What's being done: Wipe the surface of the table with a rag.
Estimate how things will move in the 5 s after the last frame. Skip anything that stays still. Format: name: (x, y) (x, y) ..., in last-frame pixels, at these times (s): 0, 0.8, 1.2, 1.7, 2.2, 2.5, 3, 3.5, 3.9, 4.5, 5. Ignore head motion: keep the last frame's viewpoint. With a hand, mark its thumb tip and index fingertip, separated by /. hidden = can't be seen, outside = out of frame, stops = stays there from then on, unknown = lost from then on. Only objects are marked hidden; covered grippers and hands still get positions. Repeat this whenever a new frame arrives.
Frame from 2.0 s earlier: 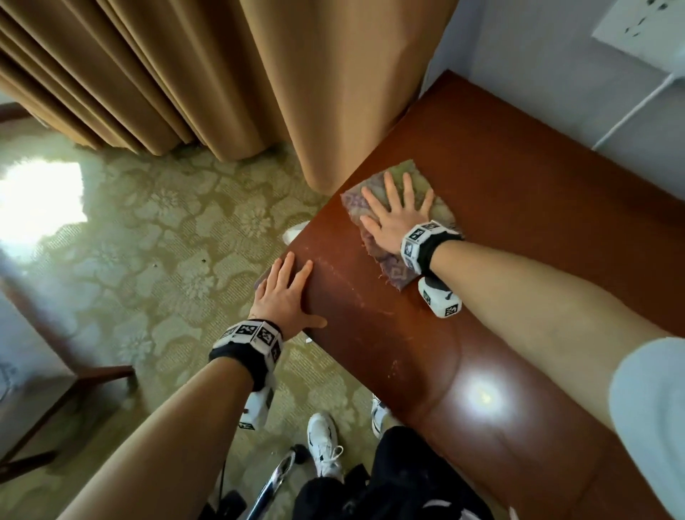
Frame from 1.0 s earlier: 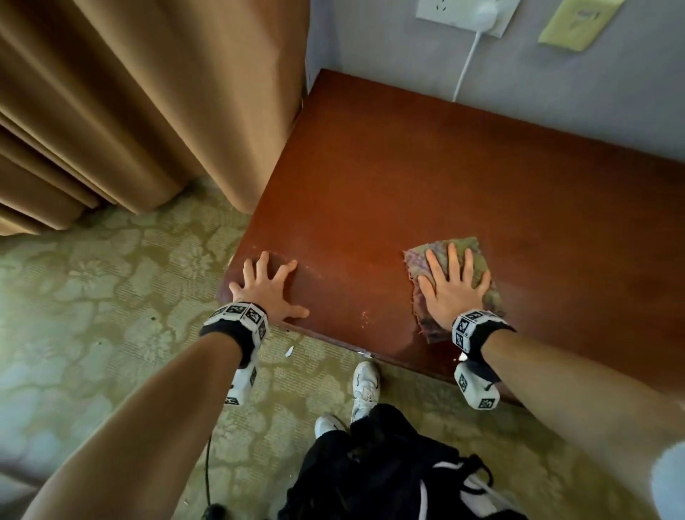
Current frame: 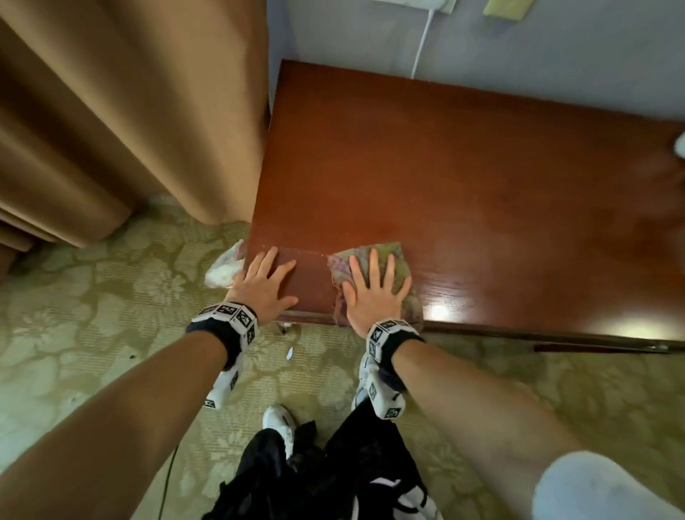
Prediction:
patterned rag: (374, 285) (394, 271) (391, 261) (321, 207) (324, 207) (307, 219) (312, 214) (297, 267) (298, 262) (303, 285) (299, 284)
left hand: (298, 295)/(293, 257) (293, 297)/(289, 258) (294, 297)/(289, 257) (284, 295)/(269, 253) (283, 296)/(265, 259) (288, 270)/(272, 246) (345, 230)/(337, 194) (322, 279)/(317, 247) (322, 274)/(321, 242) (334, 295)/(327, 263) (323, 301)/(321, 269)
right hand: (348, 282)/(356, 256) (367, 255)/(378, 234) (370, 245)/(374, 223) (291, 204)/(288, 182) (295, 203)/(292, 183) (303, 209)/(294, 189) (371, 200)/(365, 187) (369, 212)/(367, 193) (363, 223)/(364, 203) (369, 229)/(365, 209) (392, 237)/(390, 217)

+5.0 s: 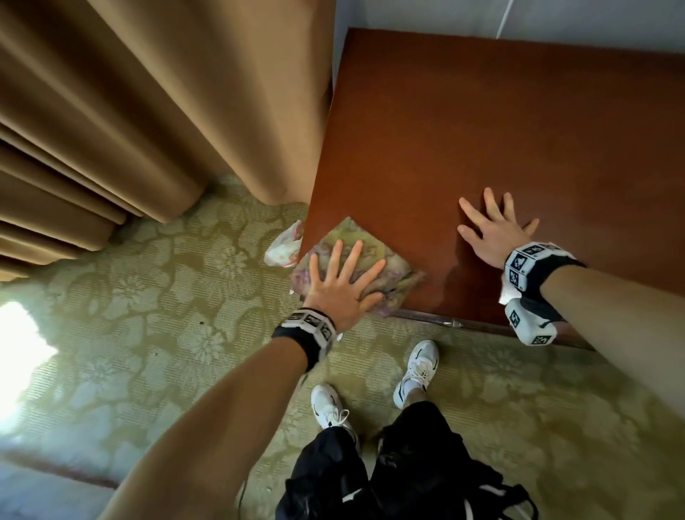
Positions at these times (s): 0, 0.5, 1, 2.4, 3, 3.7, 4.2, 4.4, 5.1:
patterned rag: (354, 272) (343, 222) (401, 274) (353, 271) (347, 184) (378, 275) (427, 271) (364, 272) (466, 292)
left hand: (379, 292)/(378, 258) (359, 228)/(352, 198) (430, 294)/(427, 257) (381, 284)/(372, 252) (363, 187)/(353, 157) (415, 291)/(401, 254) (456, 293)/(450, 257) (392, 289)/(387, 253) (507, 312)/(493, 273)
right hand: (460, 226)/(459, 204) (452, 230)/(457, 203) (453, 231)/(456, 202) (448, 226)/(454, 199) (426, 224)/(435, 192) (459, 235)/(457, 205) (486, 235)/(483, 210) (482, 243)/(480, 219) (552, 262)/(547, 233)

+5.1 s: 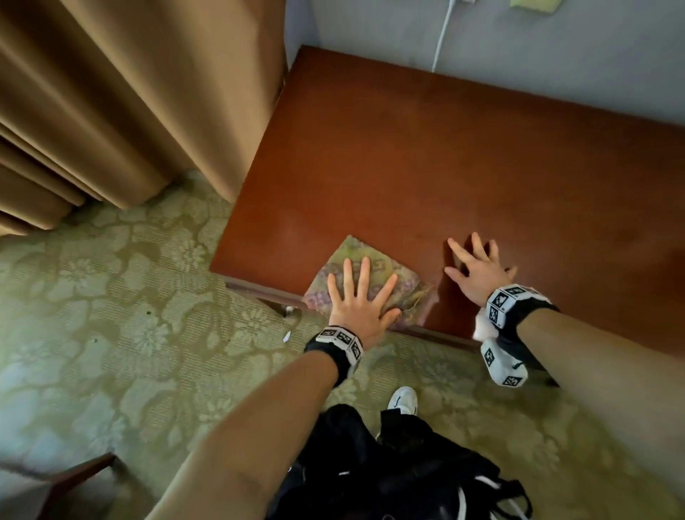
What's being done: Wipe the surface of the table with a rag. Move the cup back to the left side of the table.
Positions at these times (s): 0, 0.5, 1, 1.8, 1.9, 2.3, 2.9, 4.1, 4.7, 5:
patterned rag: (367, 287) (395, 291) (335, 261) (484, 310) (492, 314) (494, 312) (537, 325) (674, 369) (666, 367) (666, 367)
left hand: (400, 307)/(393, 272) (430, 308)/(423, 275) (370, 263)/(357, 235) (554, 323)/(522, 289) (566, 326)/(530, 291) (480, 331)/(462, 294) (512, 300)/(513, 272) (613, 330)/(604, 298) outside/(684, 248) outside
right hand: (446, 267)/(447, 242) (465, 272)/(461, 249) (452, 265)/(451, 244) (596, 307)/(593, 276) (599, 310)/(601, 279) (511, 314)/(508, 282) (546, 331)/(541, 297) outside outside outside

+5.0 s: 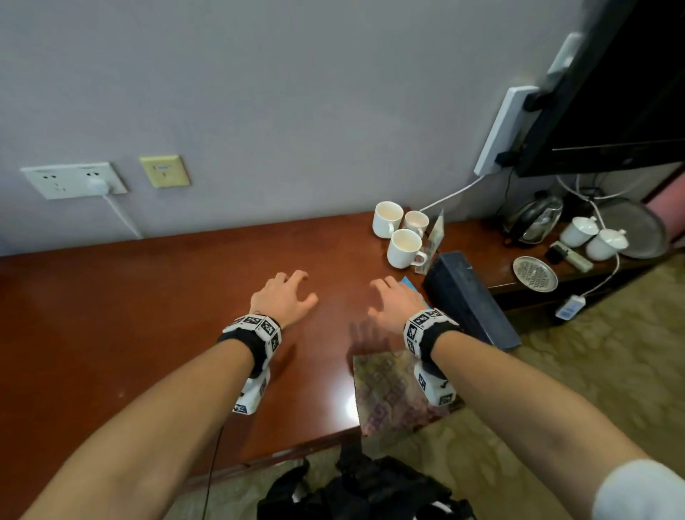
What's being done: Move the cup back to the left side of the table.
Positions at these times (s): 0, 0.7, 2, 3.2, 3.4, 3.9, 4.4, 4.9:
large white mug: (387, 219) (387, 219) (377, 220) (148, 259) (111, 257) (87, 254) stops
large white mug: (405, 249) (401, 245) (397, 251) (217, 255) (176, 254) (134, 246) (128, 247) (117, 249)
left hand: (315, 292)/(307, 275) (344, 237)/(339, 221) (383, 226)/(373, 205) (146, 265)/(134, 238) (104, 263)/(92, 235) (74, 258)/(65, 230) (69, 263)/(65, 233) (69, 263)/(66, 232)
right hand: (368, 306)/(371, 283) (384, 254)/(399, 232) (395, 252)/(402, 227) (194, 262)/(213, 234) (152, 258)/(173, 232) (108, 248)/(133, 223) (107, 251)/(130, 226) (94, 254)/(126, 228)

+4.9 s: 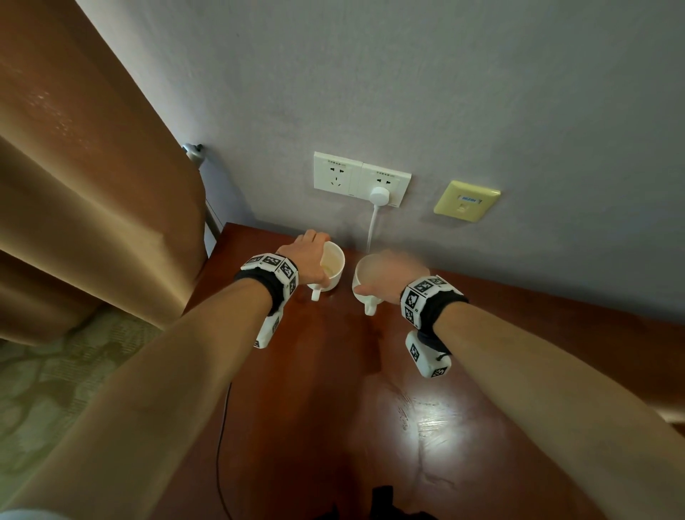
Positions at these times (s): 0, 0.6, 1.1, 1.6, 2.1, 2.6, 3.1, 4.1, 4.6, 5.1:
large white mug: (327, 265) (311, 264) stops
small white cup: outside outside outside outside outside outside outside (639, 350) (499, 333) (445, 302)
clear acrylic sign stand: outside outside outside outside outside outside outside outside (556, 356) (507, 318)
left hand: (327, 287)/(326, 239) (383, 285)/(384, 247) (541, 333)/(538, 299) (665, 383)/(658, 350) outside outside outside (663, 390)/(651, 325) (508, 372)/(510, 307) (446, 338)/(451, 278)
right hand: (356, 289)/(386, 257) (446, 307)/(470, 280) (615, 392)/(643, 369) outside outside outside outside outside (570, 355)/(602, 326) (501, 302)/(538, 283)

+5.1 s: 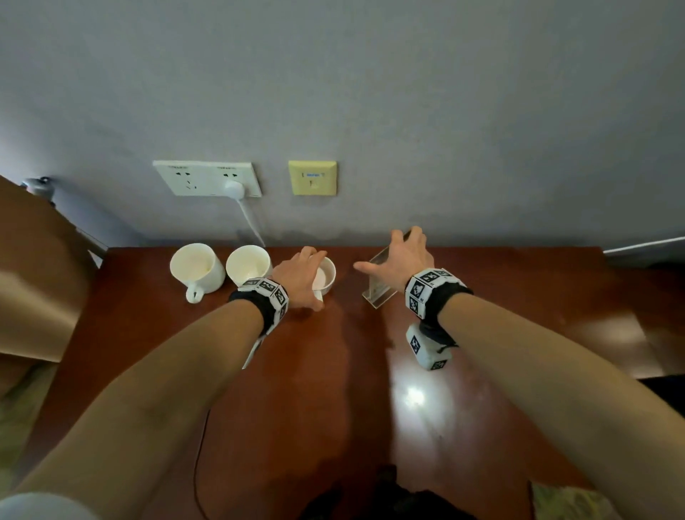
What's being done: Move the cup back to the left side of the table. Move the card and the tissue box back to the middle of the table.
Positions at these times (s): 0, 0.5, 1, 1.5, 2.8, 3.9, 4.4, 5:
small white cup: (321, 276) (313, 276) (307, 275) stops
clear acrylic sign stand: (383, 277) (368, 269) (356, 263) (352, 261) (360, 260) stops
blue tent card: (620, 415) (620, 415) (620, 415) (620, 415) (620, 415) (563, 394) (449, 360) (352, 346)
left hand: (323, 308)/(323, 252) (319, 285)/(315, 245) (310, 283)/(313, 252) (310, 285)/(313, 253) (490, 345)/(485, 308) (525, 382)/(525, 349) (425, 348)/(425, 339) (330, 331)/(329, 331)
right hand: (354, 263)/(395, 238) (372, 272)/(382, 232) (371, 245)/(361, 236) (366, 246)/(357, 235) (587, 357)/(587, 313) (582, 398)/(568, 372) (454, 351)/(440, 338) (358, 337)/(357, 322)

